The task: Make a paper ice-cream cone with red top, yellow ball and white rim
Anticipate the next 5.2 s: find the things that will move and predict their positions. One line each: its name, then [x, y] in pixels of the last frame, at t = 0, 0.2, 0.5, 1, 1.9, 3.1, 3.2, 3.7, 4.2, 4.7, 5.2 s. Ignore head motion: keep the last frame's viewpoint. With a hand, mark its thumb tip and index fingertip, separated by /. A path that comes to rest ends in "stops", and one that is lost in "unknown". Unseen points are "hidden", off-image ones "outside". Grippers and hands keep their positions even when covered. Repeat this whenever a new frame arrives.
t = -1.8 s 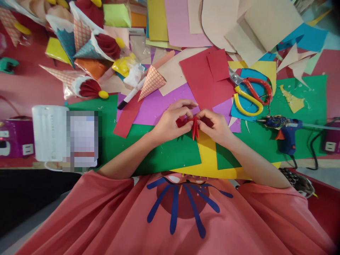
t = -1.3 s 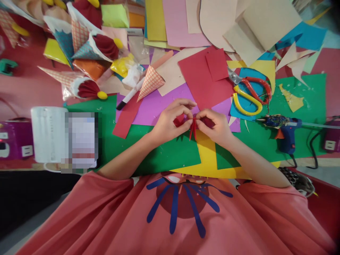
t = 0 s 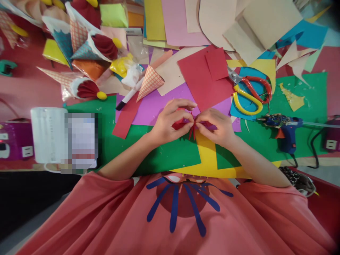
small folded red paper: [193, 127] [194, 123] [196, 122] [196, 123] [192, 117] [193, 118] [193, 118] [193, 126] [195, 122] stops
left hand: [193, 123]/[193, 122] [192, 120]/[192, 120] [191, 118]/[194, 114] [194, 119]/[196, 119] [196, 112]/[188, 107] [197, 122]/[190, 108] [195, 121]/[190, 108] [192, 121]/[190, 111] [195, 121]/[194, 116] [193, 121]/[191, 122] [195, 120]/[190, 117]
right hand: [195, 123]/[195, 127] [197, 120]/[198, 125] [199, 116]/[201, 118] [197, 115]/[199, 117] [193, 116]/[198, 122] [190, 121]/[194, 122] [190, 123]/[194, 122] [193, 124]/[196, 126] [198, 119]/[194, 122] [195, 122]/[191, 123] [197, 118]/[198, 122]

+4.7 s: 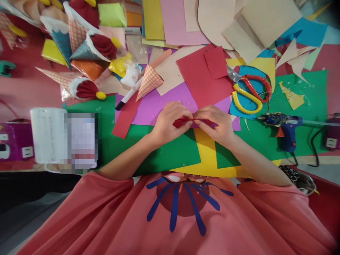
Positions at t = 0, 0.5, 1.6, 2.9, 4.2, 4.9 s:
left hand: [192, 120]/[191, 121] [194, 119]/[189, 117] [193, 117]/[188, 118] [193, 123]/[196, 120] [195, 114]/[190, 120] [195, 117]/[190, 116]
right hand: [194, 121]/[191, 122] [197, 117]/[198, 122] [195, 117]/[197, 117] [198, 120]/[203, 118] [192, 116]/[198, 120] [190, 120]/[194, 124]

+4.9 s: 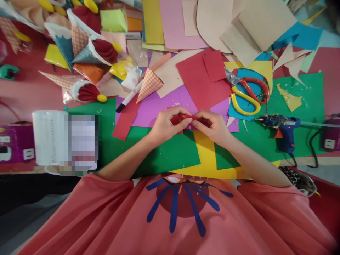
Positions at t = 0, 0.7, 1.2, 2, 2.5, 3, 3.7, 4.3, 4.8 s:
small folded red paper: [192, 119] [193, 120] [199, 113] [203, 105] [206, 108] [201, 111] [195, 117] [196, 115] [195, 109]
orange pen: [159, 63] [159, 63] [159, 63] [183, 87] [197, 100] [196, 106] [199, 108] [200, 107] [201, 110]
left hand: [194, 119]/[189, 118] [192, 116]/[184, 119] [193, 99]/[192, 108] [165, 19]/[165, 4] [206, 101]/[195, 101] [200, 110]/[194, 102] [197, 113]/[196, 111] [197, 111]/[197, 105] [199, 113]/[198, 108]
right hand: [190, 122]/[193, 125] [189, 128]/[193, 130] [196, 119]/[198, 120] [199, 109]/[205, 106] [200, 108]/[203, 105] [197, 114]/[196, 111] [195, 114]/[194, 116] [192, 115]/[194, 116] [196, 112]/[193, 114]

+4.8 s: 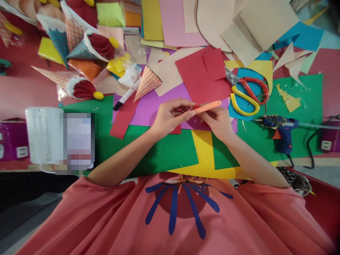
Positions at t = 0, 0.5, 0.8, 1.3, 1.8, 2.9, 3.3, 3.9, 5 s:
orange pen: [200, 110] [199, 109] [199, 108] [200, 108] [193, 101] [196, 112] stops
left hand: [198, 113]/[197, 108] [193, 112]/[196, 108] [192, 113]/[198, 108] [194, 114]/[199, 112] [190, 101]/[190, 102] [197, 113]/[196, 113] [198, 117]/[197, 115] [194, 118]/[195, 120] [199, 118]/[195, 109]
right hand: [195, 112]/[192, 113] [196, 112]/[194, 116] [196, 110]/[194, 115] [196, 111]/[196, 118] [206, 108]/[205, 101] [195, 117]/[196, 113] [196, 117]/[198, 116] [192, 119]/[200, 117] [193, 116]/[199, 117]

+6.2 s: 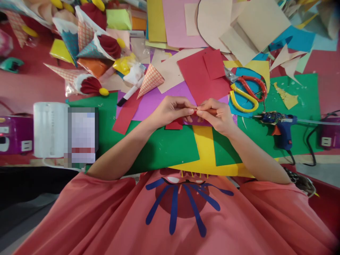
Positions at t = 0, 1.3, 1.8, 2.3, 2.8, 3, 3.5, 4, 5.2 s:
small folded red paper: [195, 111] [196, 105] [196, 102] [197, 104] [195, 109] [196, 109] [197, 107] [200, 107] [196, 108]
orange pen: [199, 111] [196, 106] [209, 77] [202, 78] stops
left hand: [199, 111]/[195, 112] [195, 110]/[193, 106] [192, 107]/[190, 104] [195, 110]/[191, 114] [197, 108]/[193, 109] [192, 108]/[192, 110] [196, 113]/[196, 112] [199, 116]/[196, 115] [200, 109]/[191, 109]
right hand: [196, 113]/[201, 116] [200, 107]/[200, 104] [225, 84]/[226, 77] [197, 111]/[196, 111] [195, 114]/[197, 116] [194, 113]/[200, 111] [197, 105]/[195, 108] [201, 104]/[198, 106] [195, 112]/[194, 110]

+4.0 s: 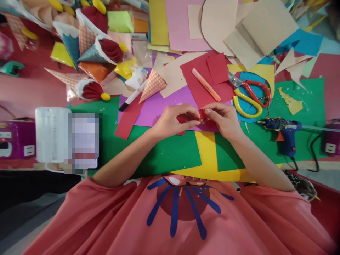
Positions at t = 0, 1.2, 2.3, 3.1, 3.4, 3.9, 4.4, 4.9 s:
left hand: [202, 123]/[199, 121] [204, 116]/[194, 115] [203, 113]/[195, 114] [203, 125]/[203, 106] [199, 120]/[201, 107] [202, 120]/[197, 106] [203, 120]/[198, 106] [202, 123]/[199, 110]
right hand: [204, 111]/[201, 112] [198, 118]/[196, 116] [199, 117]/[199, 118] [202, 111]/[203, 110] [204, 112]/[201, 111] [206, 108]/[205, 111] stops

